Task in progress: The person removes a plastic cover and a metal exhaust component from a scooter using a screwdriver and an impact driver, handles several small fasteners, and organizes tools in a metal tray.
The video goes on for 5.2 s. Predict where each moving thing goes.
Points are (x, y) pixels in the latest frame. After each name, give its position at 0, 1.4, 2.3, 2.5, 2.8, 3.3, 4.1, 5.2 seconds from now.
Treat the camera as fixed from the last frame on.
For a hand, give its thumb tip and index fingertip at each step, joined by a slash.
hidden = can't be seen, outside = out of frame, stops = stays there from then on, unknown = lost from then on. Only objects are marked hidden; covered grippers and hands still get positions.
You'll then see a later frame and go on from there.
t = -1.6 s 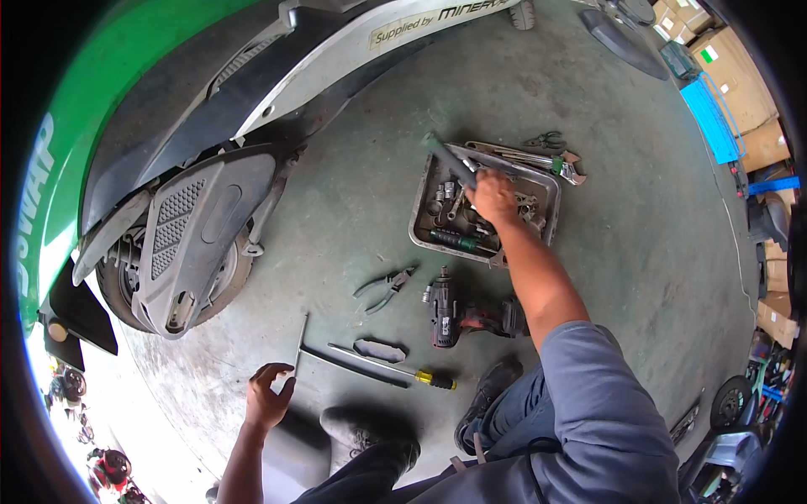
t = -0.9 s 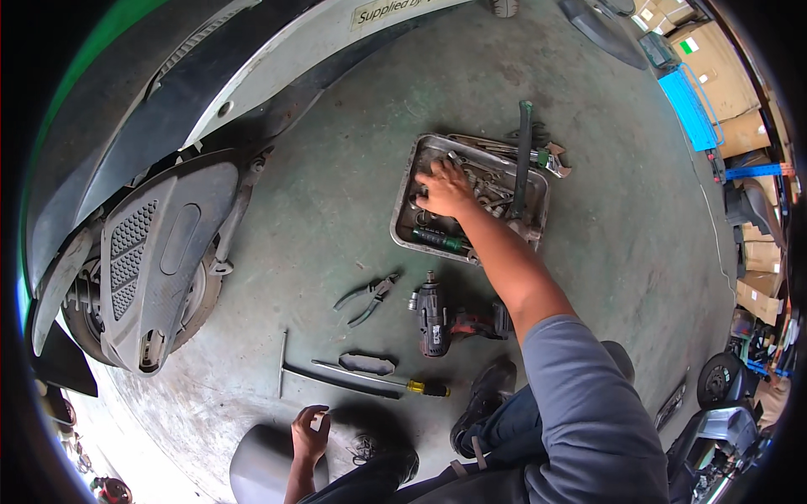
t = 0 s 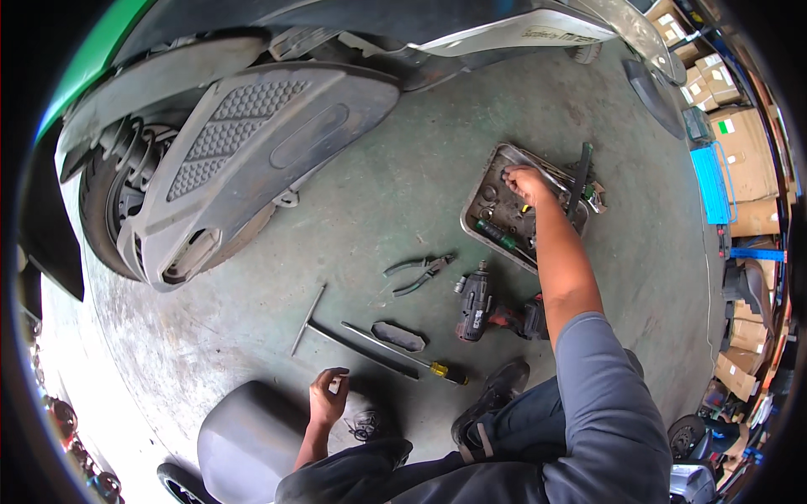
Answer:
T-handle socket wrench: (357, 352) (357, 352) (357, 352) (357, 352) (357, 352) (357, 352) (357, 352) (361, 279)
long yellow-handled screwdriver: (419, 360) (410, 367) (367, 334) (390, 330) (364, 358) (293, 334) (454, 342) hidden
small grey oval cap: (310, 136) (310, 136) (310, 136) (310, 136) (310, 136) (310, 136) (362, 189) (351, 315)
left hand: (345, 379)/(345, 372) (331, 315)/(322, 306) (331, 201)/(330, 183) (249, 130)/(234, 144) (293, 83)/(249, 79) (285, 94)/(247, 70) (326, 201)/(331, 191) (330, 196)/(344, 209)
right hand: (507, 172)/(505, 168) (436, 385)/(440, 366) (441, 378)/(404, 394) (463, 384)/(417, 409) (434, 416)/(389, 449) (297, 398)/(287, 397) (470, 370)/(480, 354) (417, 381)/(390, 342)

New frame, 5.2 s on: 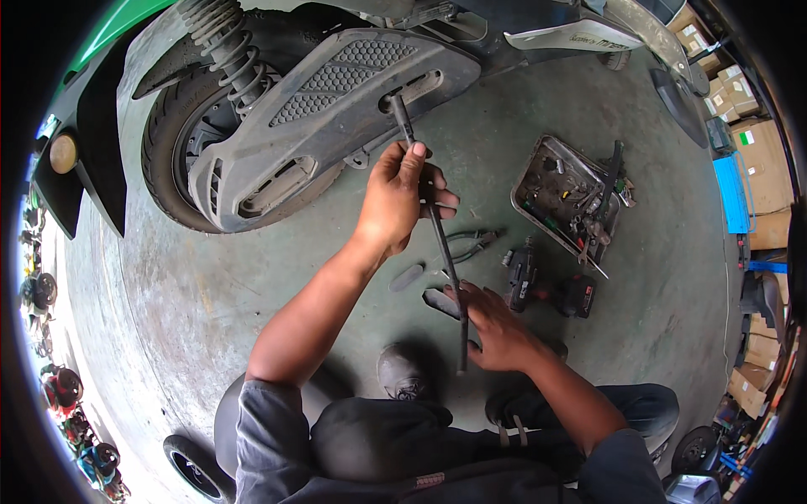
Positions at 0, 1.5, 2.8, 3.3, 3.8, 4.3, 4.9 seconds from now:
T-handle socket wrench: (435, 227) (453, 169) (482, 169) (493, 166) (476, 178) (457, 167) (490, 201)
left hand: (423, 144)/(430, 160) (492, 348)/(519, 332) (560, 256)/(558, 242) (576, 248)/(566, 233) (584, 236)/(545, 230) (549, 248)/(508, 240) (543, 240)/(508, 232)
right hand: (471, 339)/(453, 293) (576, 268)/(597, 256) (596, 285)/(596, 259) (585, 293)/(593, 254) (598, 326)/(526, 334) (551, 328)/(533, 323) (572, 315)/(545, 316)

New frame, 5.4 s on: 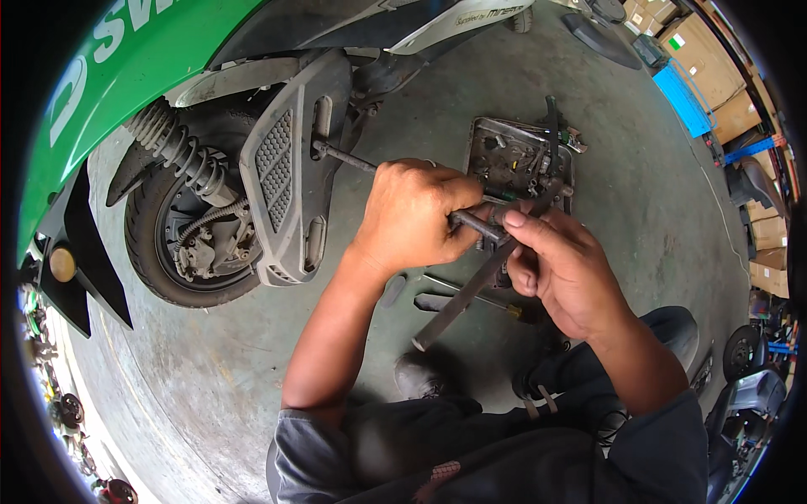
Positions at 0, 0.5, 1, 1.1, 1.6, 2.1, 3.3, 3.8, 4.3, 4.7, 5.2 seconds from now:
T-handle socket wrench: (410, 192) (422, 194) (412, 195) (404, 187) (417, 164) (420, 167) (411, 199) (414, 197) (428, 185) (427, 189) (396, 223)
left hand: (474, 211)/(447, 211) (454, 160)/(407, 184) (490, 223)/(451, 227) (491, 201)/(454, 214) (501, 197)/(483, 187) (475, 210)/(470, 199) (467, 205)/(432, 208) (454, 223)/(449, 216) (453, 183)/(432, 187) (435, 177)/(415, 181) (406, 192)/(394, 196)
right hand: (512, 228)/(512, 211) (521, 278)/(495, 238) (461, 377)/(407, 358) (438, 376)/(413, 327) (542, 214)/(506, 203) (525, 232)/(515, 242) (550, 274)/(542, 251) (553, 240)/(564, 192) (546, 362)/(559, 337) (586, 297)/(582, 282) (543, 278)/(547, 282)

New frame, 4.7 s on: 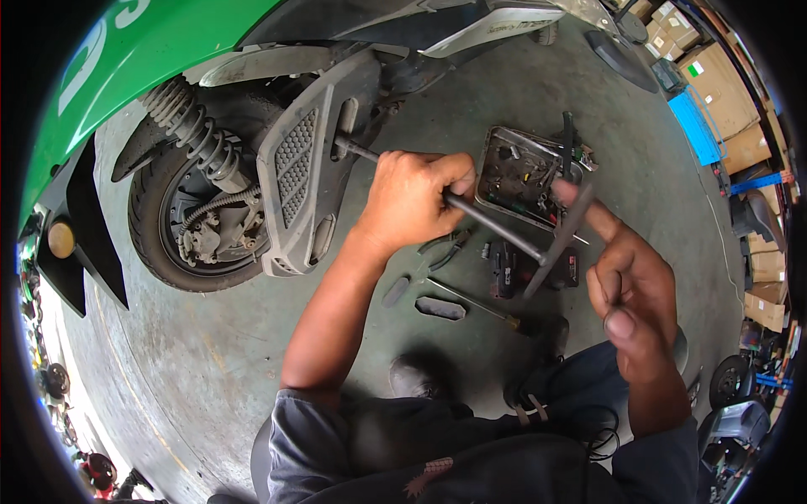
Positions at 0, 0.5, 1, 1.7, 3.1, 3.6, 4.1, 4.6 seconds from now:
large grey plastic swingarm cover: (313, 164) (313, 164) (313, 164) (376, 217) (338, 347) (368, 331) (354, 289) (494, 267)
T-handle socket wrench: (448, 198) (432, 226) (276, 404) (305, 372) (349, 348) stops
metal tool tray: (530, 179) (530, 179) (530, 179) (530, 179) (530, 179) (530, 179) (524, 187) (580, 230)
left hand: (457, 187)/(439, 190) (426, 198)/(414, 202) (227, 268)/(222, 309) (311, 356)/(310, 360) (276, 444)/(281, 427) (268, 409)/(278, 394) (243, 361)/(245, 331) (444, 217)/(429, 192)
right hand: (604, 330)/(597, 311) (556, 300)/(557, 302) (433, 276)/(436, 270) (428, 220)/(424, 231) (385, 226)/(385, 220) (524, 156)/(532, 153) (566, 191)/(573, 193) (625, 246)/(629, 249)

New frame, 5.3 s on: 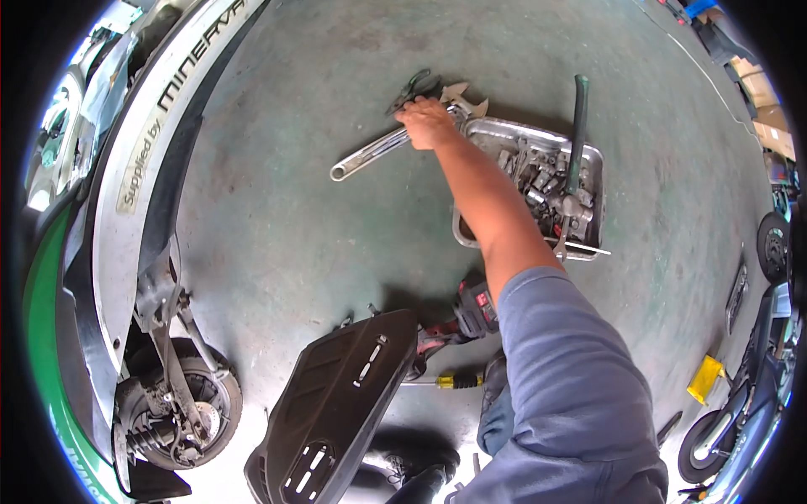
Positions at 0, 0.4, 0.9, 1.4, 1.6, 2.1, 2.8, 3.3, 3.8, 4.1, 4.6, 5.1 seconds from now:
large grey plastic swingarm cover: (334, 403) (244, 404) (208, 457) (206, 486) (213, 482) (210, 447) (393, 285) (459, 104) (471, 81) stops
grey-handled combination pliers: (333, 341) (333, 341) (333, 341) (337, 339) (339, 342) (335, 346) (532, 224) (505, 209) stops
small dark pliers: (414, 88) (414, 88) (414, 88) (414, 88) (414, 88) (414, 88) (414, 88) (419, 88) (425, 88) (396, 120) (452, 234) hidden
large adjustable wrenches: (403, 135) (409, 152) (528, 163) (537, 181) stops
left hand: (296, 499)/(266, 492) outside outside outside outside outside (272, 340)/(285, 307) (391, 148)/(376, 133) (407, 121)/(406, 107) (393, 150)/(386, 137) (460, 283)/(451, 263) (371, 418)/(372, 413)
right hand: (421, 134)/(407, 123) (448, 135)/(425, 120) (567, 178)/(559, 157) (375, 321)/(367, 313) (370, 326)/(360, 318) (348, 322)/(338, 315) (547, 228)/(547, 216) (571, 208)/(562, 221) (558, 246)/(550, 258) (526, 156)/(531, 174) (454, 219)/(461, 237) (467, 304)/(481, 290)

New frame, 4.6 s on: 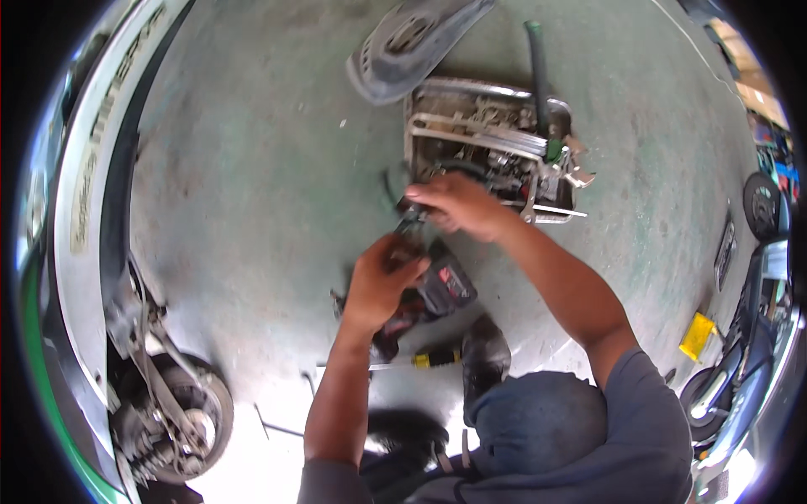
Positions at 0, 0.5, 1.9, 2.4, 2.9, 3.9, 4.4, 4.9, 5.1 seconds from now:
T-handle socket wrench: (285, 431) (285, 431) (285, 431) (285, 431) (285, 431) (285, 431) (288, 433) (288, 431) (262, 424)
long yellow-handled screwdriver: (401, 364) (401, 364) (479, 222) (476, 240) stops
larger dark oval cap: (352, 378) (356, 377) (332, 360) (323, 352) (320, 261) (412, 236) (447, 26) hidden hidden
cordless impact driver: (414, 306) (414, 306) (414, 306) (394, 312) (409, 316) (419, 326) stops
left hand: (418, 260)/(408, 238) (354, 404)/(355, 398) (329, 387)/(318, 382) (330, 376)/(321, 375) (315, 299)/(335, 287) (370, 253)/(378, 237) (317, 418)/(303, 431) (316, 419)/(315, 423) (302, 408)/(298, 410)
right hand: (404, 191)/(417, 209) (432, 280)/(445, 264) (494, 243)/(505, 219) (425, 306)/(400, 281) (428, 320)/(419, 304) (408, 201)/(410, 190) (433, 15)/(459, 25) (420, 179)/(420, 171) (407, 269)/(406, 261)

